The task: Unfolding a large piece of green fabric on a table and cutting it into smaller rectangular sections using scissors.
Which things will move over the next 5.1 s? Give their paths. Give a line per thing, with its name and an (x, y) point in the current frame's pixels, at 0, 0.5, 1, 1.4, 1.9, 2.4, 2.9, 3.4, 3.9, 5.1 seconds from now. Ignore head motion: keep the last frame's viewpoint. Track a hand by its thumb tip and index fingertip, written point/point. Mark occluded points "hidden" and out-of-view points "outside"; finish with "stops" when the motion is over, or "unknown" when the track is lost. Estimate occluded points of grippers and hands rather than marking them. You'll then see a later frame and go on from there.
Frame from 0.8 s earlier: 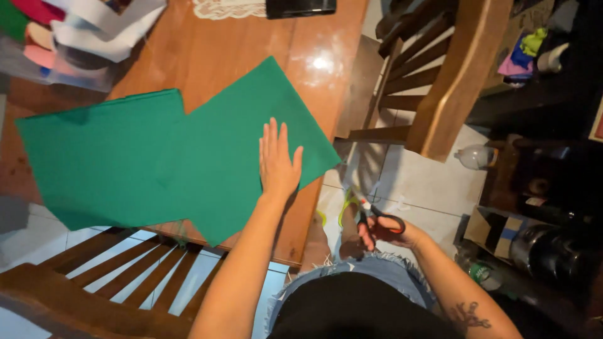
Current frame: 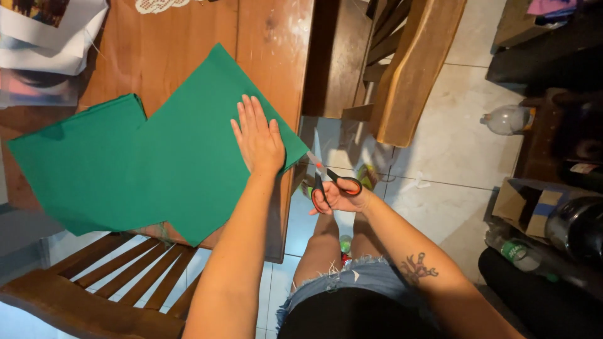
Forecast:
scissors with black and red handles: (326, 175) (328, 181) (325, 181) (323, 182) (322, 185) (325, 181) (323, 177) (319, 172) (317, 169) (315, 163)
green fabric piece: (205, 146) (205, 146) (213, 149) (215, 151) (218, 157) (224, 163) (228, 167) (231, 171) (233, 174) (238, 177)
left hand: (273, 121)/(255, 99) (276, 124)/(258, 102) (280, 129)/(263, 107) (284, 135)/(268, 113) (290, 142)/(274, 119) (297, 151)/(280, 128) (308, 162)/(287, 136) (313, 171)/(291, 142) (316, 182)/(296, 150) (293, 143)/(280, 118)
right hand: (341, 178)/(320, 200) (338, 182)/(332, 201) (334, 185)/(328, 203) (333, 187)/(327, 203) (329, 187)/(320, 203) (332, 182)/(317, 201) (328, 178)/(315, 199) (323, 179)/(311, 193) (318, 169)/(305, 180) (314, 167)/(309, 182)

